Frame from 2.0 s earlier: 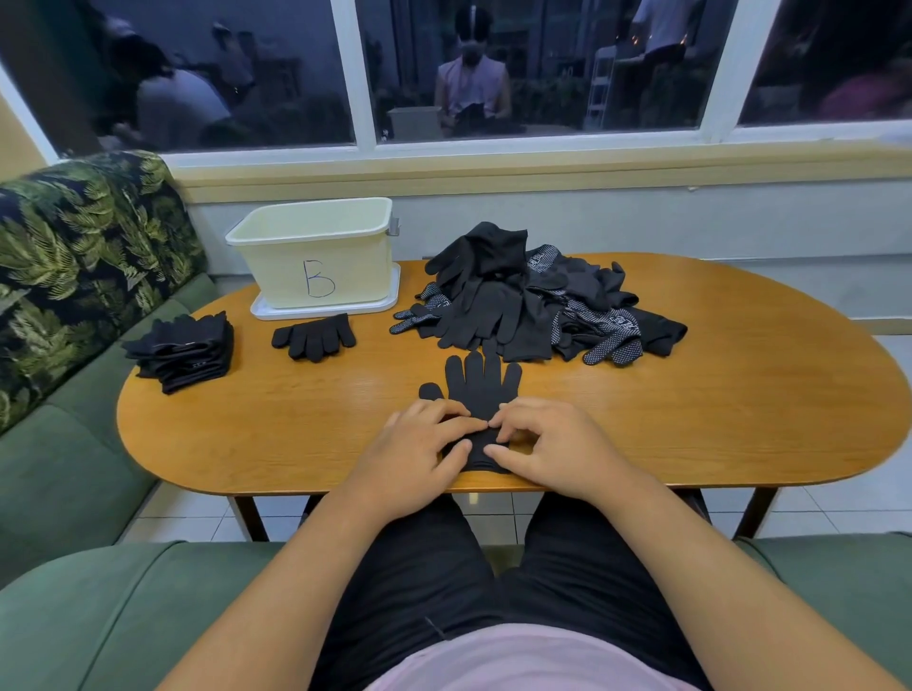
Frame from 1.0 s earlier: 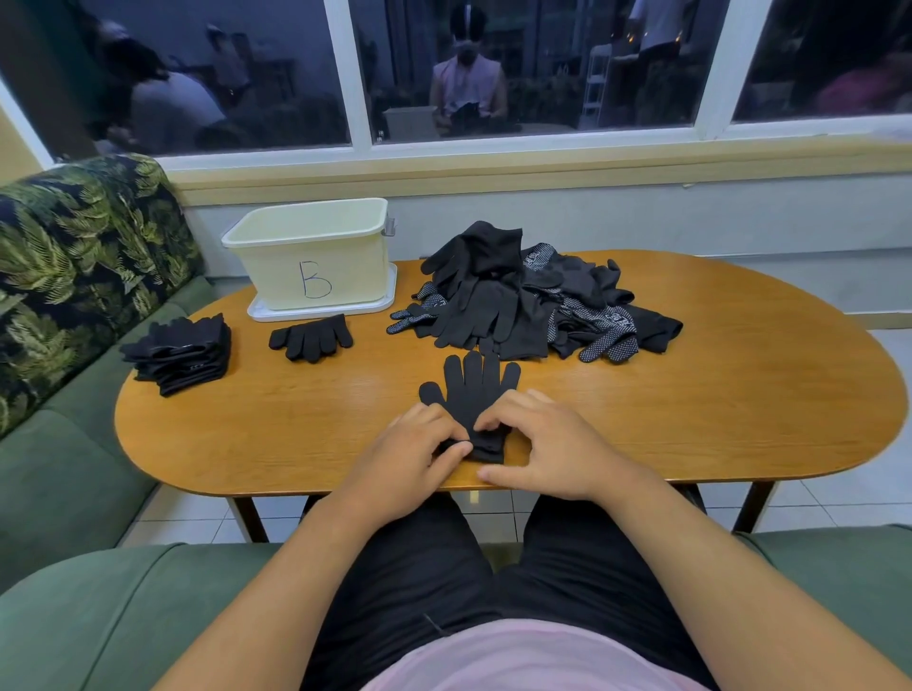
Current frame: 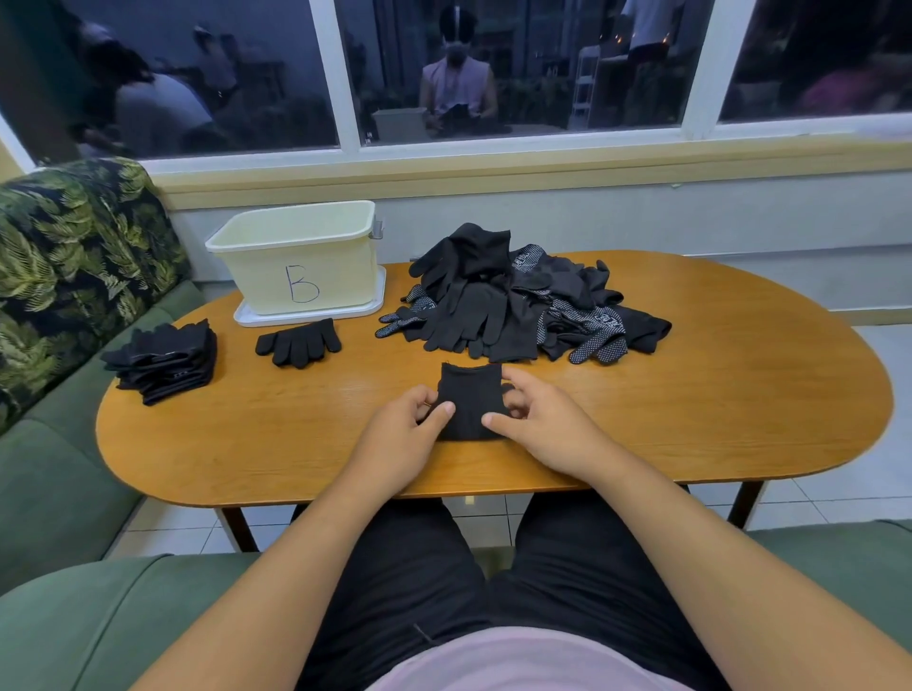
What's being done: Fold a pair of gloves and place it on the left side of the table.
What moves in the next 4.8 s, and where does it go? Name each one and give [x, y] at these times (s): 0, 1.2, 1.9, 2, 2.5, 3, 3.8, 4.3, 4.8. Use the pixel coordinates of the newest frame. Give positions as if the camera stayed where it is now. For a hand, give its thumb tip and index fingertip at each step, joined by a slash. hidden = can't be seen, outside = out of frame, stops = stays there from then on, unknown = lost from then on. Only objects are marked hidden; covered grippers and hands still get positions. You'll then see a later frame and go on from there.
pair of black gloves: [470, 403] [468, 403] [478, 392] [475, 393] [476, 399] [475, 396] [294, 332] [280, 314] [289, 314]
left hand: [449, 401]/[447, 410] [439, 384]/[440, 360] [466, 393]/[467, 388] [459, 386]/[461, 381] [430, 352]/[460, 371] [438, 364]/[456, 369] [268, 324]/[273, 322] [266, 325]/[263, 316] [277, 318]/[272, 311]
right hand: [483, 414]/[480, 373] [500, 398]/[466, 390] [473, 398]/[475, 396] [478, 393]/[477, 399] [494, 376]/[482, 371] [489, 391]/[487, 367] [351, 334]/[331, 324] [326, 320]/[307, 312] [326, 321]/[325, 308]

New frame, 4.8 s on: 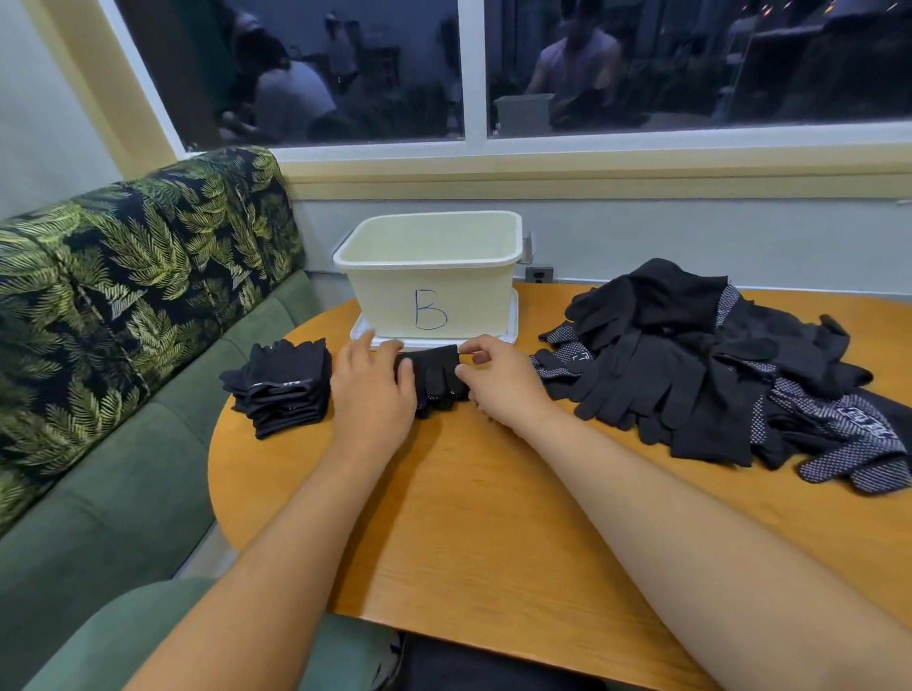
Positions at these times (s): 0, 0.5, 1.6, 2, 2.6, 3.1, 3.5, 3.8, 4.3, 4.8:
pair of black gloves: [432, 373] [448, 367] [438, 395] stops
black dotted-grip glove: [653, 295] [653, 295] [701, 307] [669, 306] [716, 551] [726, 584] [738, 621] [779, 658] outside outside
left hand: [405, 358]/[398, 344] [461, 380]/[449, 350] [679, 300]/[673, 278] [621, 224]/[603, 227] [642, 553]/[619, 531] [658, 471]/[632, 429] [687, 535]/[652, 453] [669, 501]/[648, 443] [580, 441]/[578, 474] [568, 433]/[575, 478]
right hand: [458, 365]/[457, 347] [538, 395]/[516, 379] [766, 433]/[754, 423] [752, 439]/[738, 431] [748, 444]/[732, 435] [742, 451]/[718, 443] [746, 447]/[717, 420] [740, 448]/[710, 423] [699, 448]/[683, 404] [683, 417]/[683, 363]

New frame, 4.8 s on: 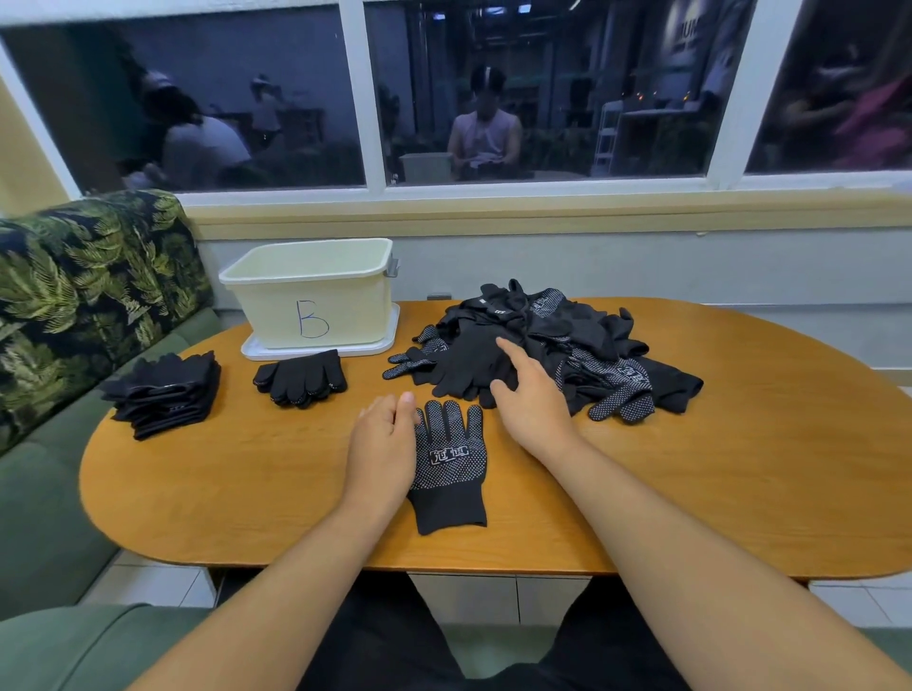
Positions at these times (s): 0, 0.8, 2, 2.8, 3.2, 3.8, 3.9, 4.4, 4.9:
black dotted-grip glove: [475, 359] [453, 411] [451, 352] [426, 424] [431, 433] [433, 444] stops
left hand: [406, 393]/[415, 430] [460, 421]/[451, 376] [439, 475]/[436, 438] [425, 469]/[409, 452] [420, 476]/[394, 429] [408, 478]/[391, 426] [406, 480]/[390, 428] [390, 471]/[402, 450] [372, 464]/[391, 445]
right hand: [501, 378]/[501, 338] [474, 419]/[450, 383] [439, 290]/[434, 287] [448, 425]/[435, 412] [443, 468]/[422, 454] [437, 479]/[416, 461] [438, 474]/[419, 458] [436, 493]/[415, 476] [434, 489]/[416, 477]

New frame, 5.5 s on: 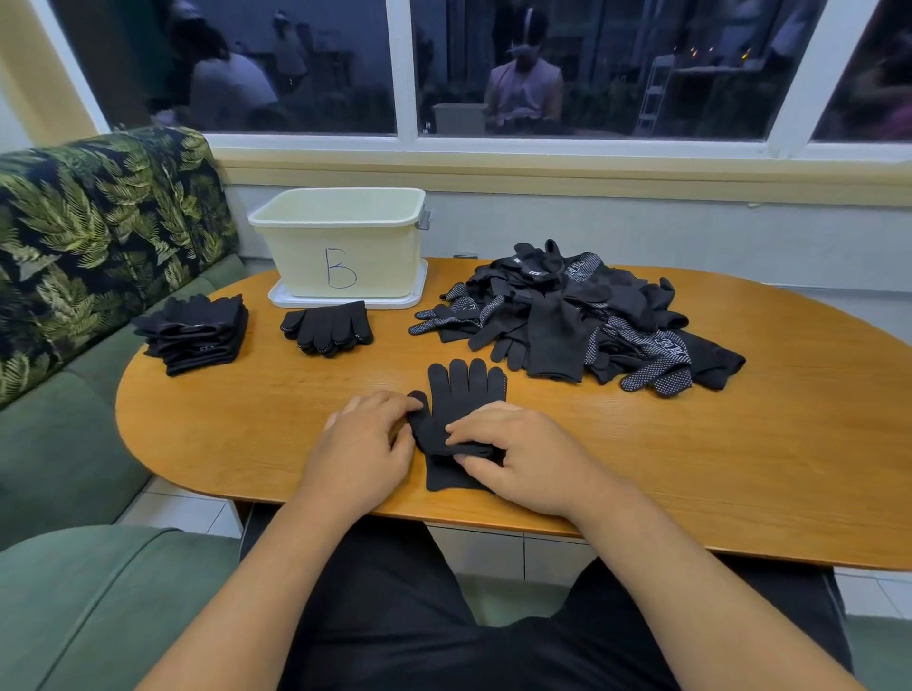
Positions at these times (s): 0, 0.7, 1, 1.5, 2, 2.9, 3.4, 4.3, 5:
black dotted-grip glove: [459, 407] [457, 422] [460, 422] [460, 426] [462, 418] [464, 417] [475, 427] [476, 419] [476, 413]
left hand: [407, 420]/[423, 394] [461, 449]/[449, 413] [441, 394]/[436, 381] [445, 379]/[465, 354] [434, 470]/[444, 423] [439, 466]/[450, 458] [466, 393]/[467, 379] [462, 395]/[460, 385] [472, 415]/[462, 389]
right hand: [461, 453]/[446, 435] [468, 420]/[471, 375] [474, 412]/[471, 368] [476, 414]/[467, 376] [476, 468]/[469, 458] [473, 437]/[474, 454] [468, 443]/[476, 402] [504, 439]/[489, 433] [499, 427]/[488, 426]

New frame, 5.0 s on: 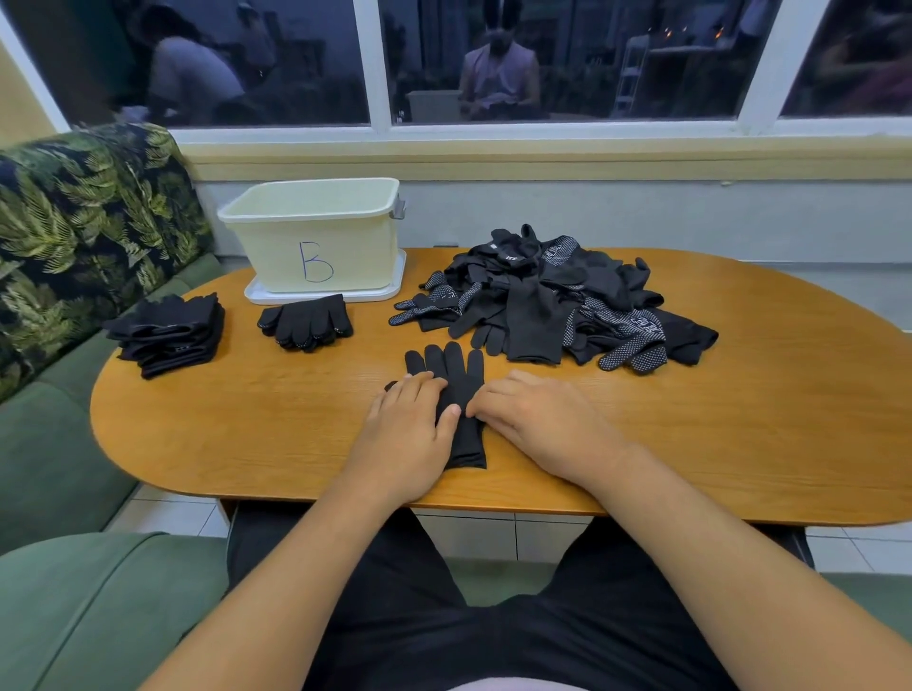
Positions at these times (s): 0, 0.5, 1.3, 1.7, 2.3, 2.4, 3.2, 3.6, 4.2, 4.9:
black dotted-grip glove: [463, 462] [463, 462] [463, 462] [463, 462] [442, 461] [444, 461] [454, 411] [450, 391] stops
black dotted-grip glove: [456, 399] [458, 402] [440, 410] [443, 401] [444, 402] [444, 399] [451, 387] [451, 387] [459, 390] [452, 385]
left hand: [453, 402]/[442, 376] [480, 417]/[447, 371] [390, 382]/[387, 364] [430, 428]/[440, 424] [420, 466]/[446, 440] [421, 467]/[449, 427] [431, 414]/[411, 449] [431, 382]/[416, 362] [430, 384]/[439, 364] [463, 414]/[463, 400]
right hand: [478, 411]/[469, 411] [481, 393]/[484, 411] [448, 407]/[459, 352] [449, 445]/[440, 434] [455, 458]/[460, 447] [457, 451]/[459, 443] [470, 426]/[462, 402] [469, 377]/[469, 383] [486, 385]/[467, 361] [482, 388]/[462, 393]

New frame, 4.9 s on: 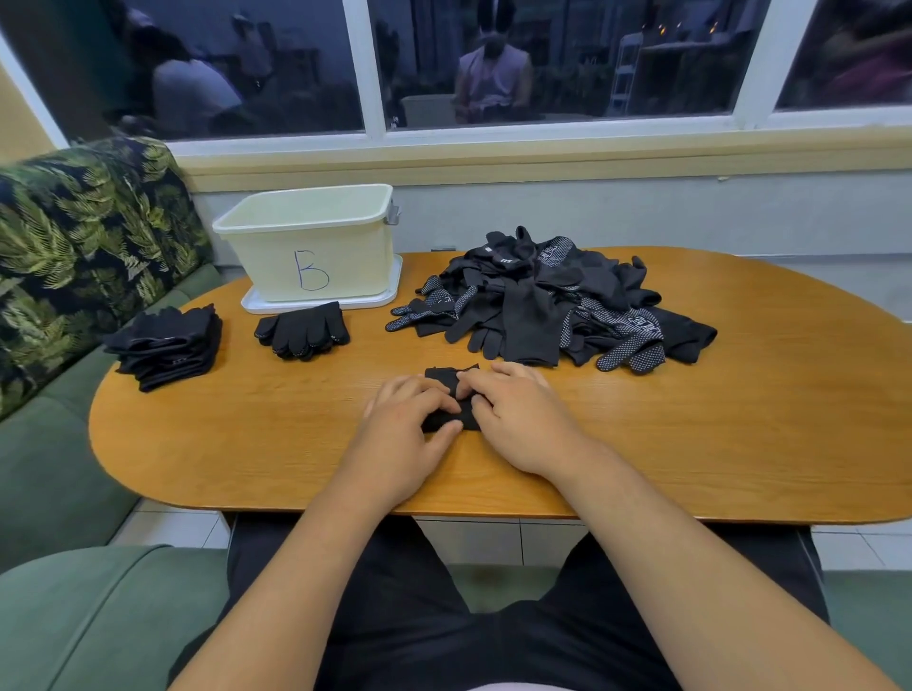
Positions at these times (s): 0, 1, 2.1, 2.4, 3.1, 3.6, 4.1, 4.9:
black dotted-grip glove: [450, 399] [449, 409] [284, 303] [292, 321] [290, 319] [304, 326] stops
black dotted-grip glove: [449, 390] [449, 399] [285, 297] [293, 314] [290, 312] [302, 318] stops
black dotted-grip glove: [530, 322] [530, 322] [530, 322] [530, 322] [530, 322] [530, 322] [530, 322] [505, 363]
left hand: [460, 419]/[460, 405] [407, 377]/[427, 375] [244, 291]/[254, 275] [257, 311]/[263, 293] [322, 315]/[320, 296] [496, 343]/[493, 323] [525, 347]/[527, 345] [440, 318]/[449, 319]
right hand: [479, 393]/[459, 398] [470, 374]/[459, 366] [308, 287]/[298, 283] [310, 297]/[304, 298] [391, 323]/[384, 318] [555, 349]/[541, 337] [562, 359]/[550, 341] [546, 329]/[537, 321]

